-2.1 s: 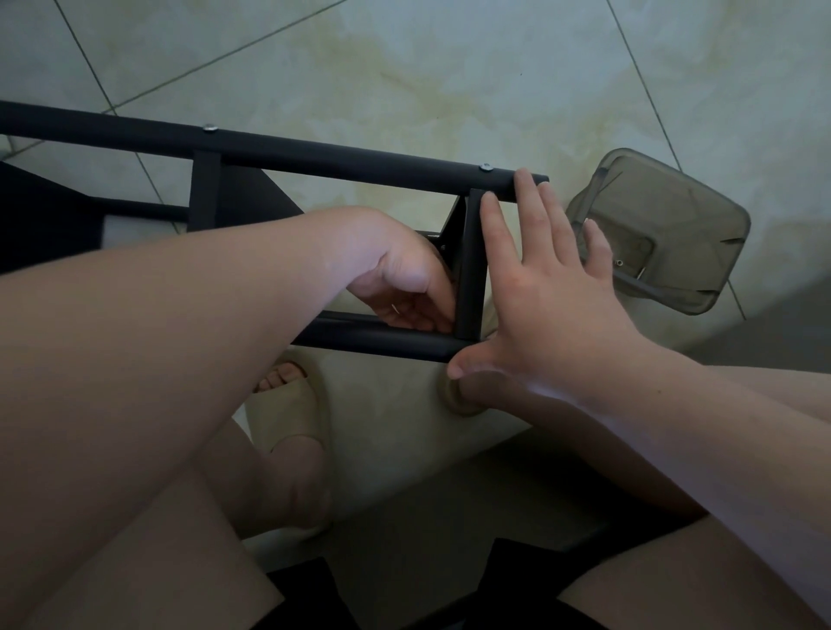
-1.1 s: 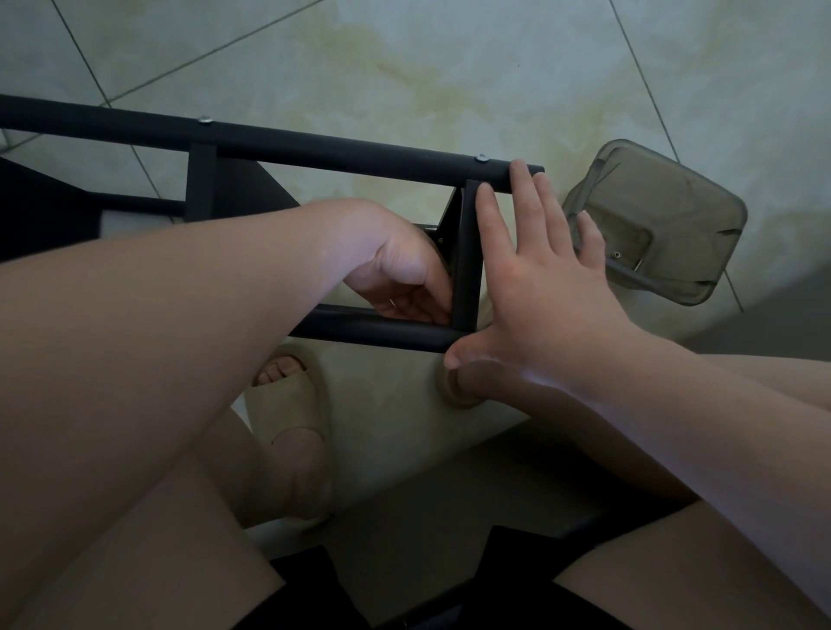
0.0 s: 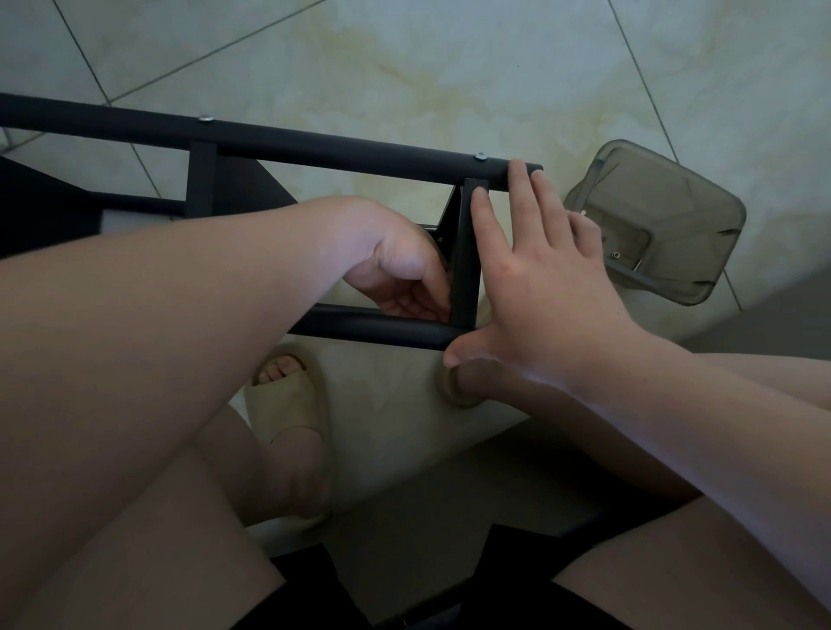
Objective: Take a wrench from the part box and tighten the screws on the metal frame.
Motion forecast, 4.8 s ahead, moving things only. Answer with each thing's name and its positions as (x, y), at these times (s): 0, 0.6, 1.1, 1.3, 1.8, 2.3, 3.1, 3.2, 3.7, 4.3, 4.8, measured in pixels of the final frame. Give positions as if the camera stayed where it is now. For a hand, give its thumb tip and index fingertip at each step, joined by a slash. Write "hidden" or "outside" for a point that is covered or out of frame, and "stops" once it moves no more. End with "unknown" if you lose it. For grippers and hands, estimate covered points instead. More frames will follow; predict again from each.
right hand: (436, 359)/(481, 177) (433, 358)/(481, 176) (433, 360)/(482, 162) stops

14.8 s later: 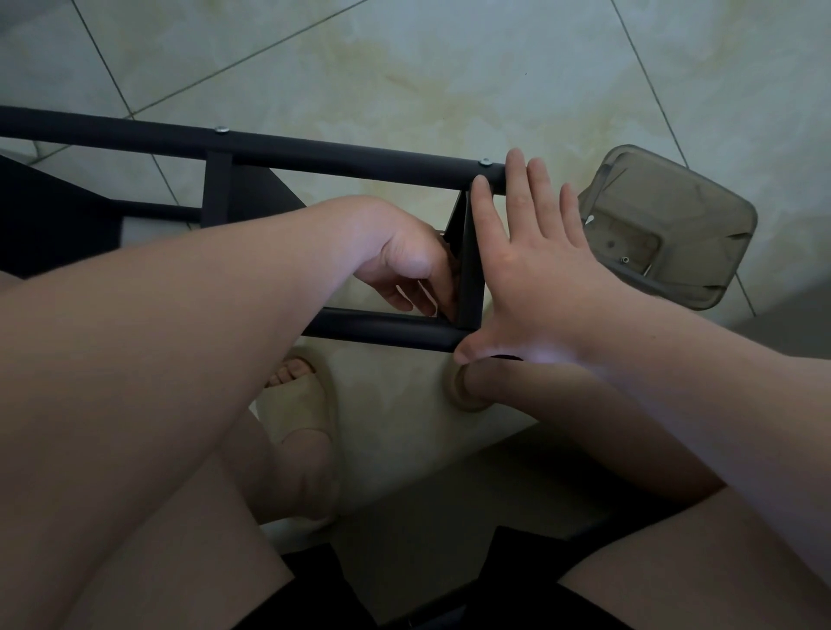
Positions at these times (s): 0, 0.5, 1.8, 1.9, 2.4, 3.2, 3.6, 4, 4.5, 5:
black metal shelf frame: (217, 187) (217, 188) (217, 188) (217, 188) (218, 187) (221, 158) (218, 99) (301, 178) (298, 188) (271, 110)
left hand: (449, 307)/(462, 310) (452, 315)/(461, 317) (455, 312)/(463, 318) (459, 318)/(463, 323) (447, 315)/(467, 314) (330, 202)/(326, 174) (327, 53)/(325, 37) outside (307, 7)/outside outside
right hand: (442, 357)/(481, 168) (444, 357)/(483, 169) (443, 356)/(482, 168) (441, 357)/(482, 168) (444, 353)/(483, 169) (450, 258)/(467, 137) (437, 101)/outside outside (371, 7)/outside (566, 1)/outside

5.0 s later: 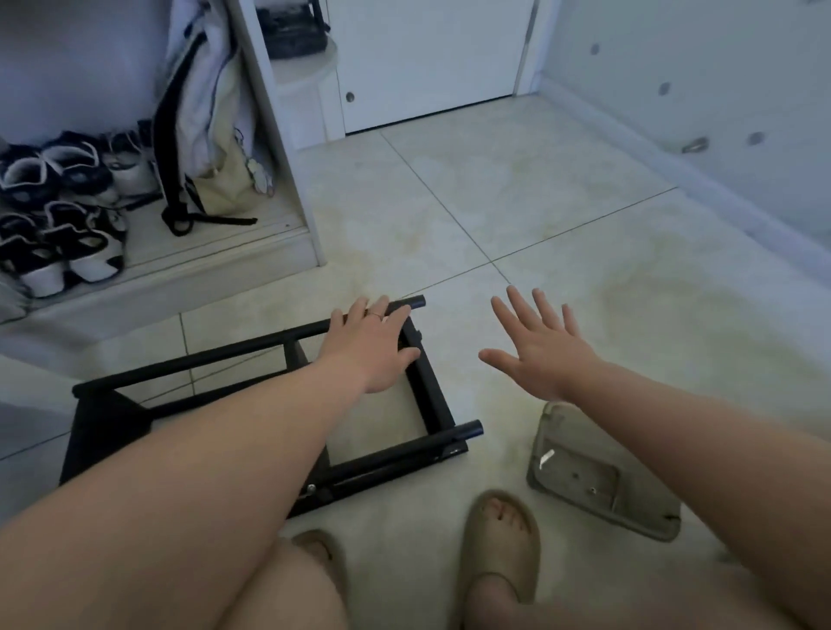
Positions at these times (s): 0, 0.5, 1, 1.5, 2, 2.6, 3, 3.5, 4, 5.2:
black metal shelf frame: (293, 364) (293, 364) (293, 364) (293, 364) (293, 364) (293, 364) (293, 364) (287, 399) (289, 391) (288, 392)
long silver screw: hidden (652, 515) (639, 497) (628, 484) (621, 474) (530, 407) (466, 420) (467, 424) (467, 435) (458, 426)
left hand: (416, 343)/(406, 301) (595, 403)/(582, 352) (558, 444)/(563, 409) (555, 445)/(560, 410) (557, 438)/(562, 400) (432, 405)/(423, 376) (426, 405)/(418, 415) (452, 415)/(444, 433) (452, 403)/(443, 423) (450, 400)/(446, 420)
right hand: (482, 347)/(496, 294) (640, 438)/(650, 388) (619, 500)/(613, 492) (617, 496)/(610, 493) (630, 477)/(626, 474) (541, 400)/(531, 402) (479, 422)/(472, 419) (473, 427)/(471, 424) (473, 439)/(471, 434) (458, 428)/(460, 428)

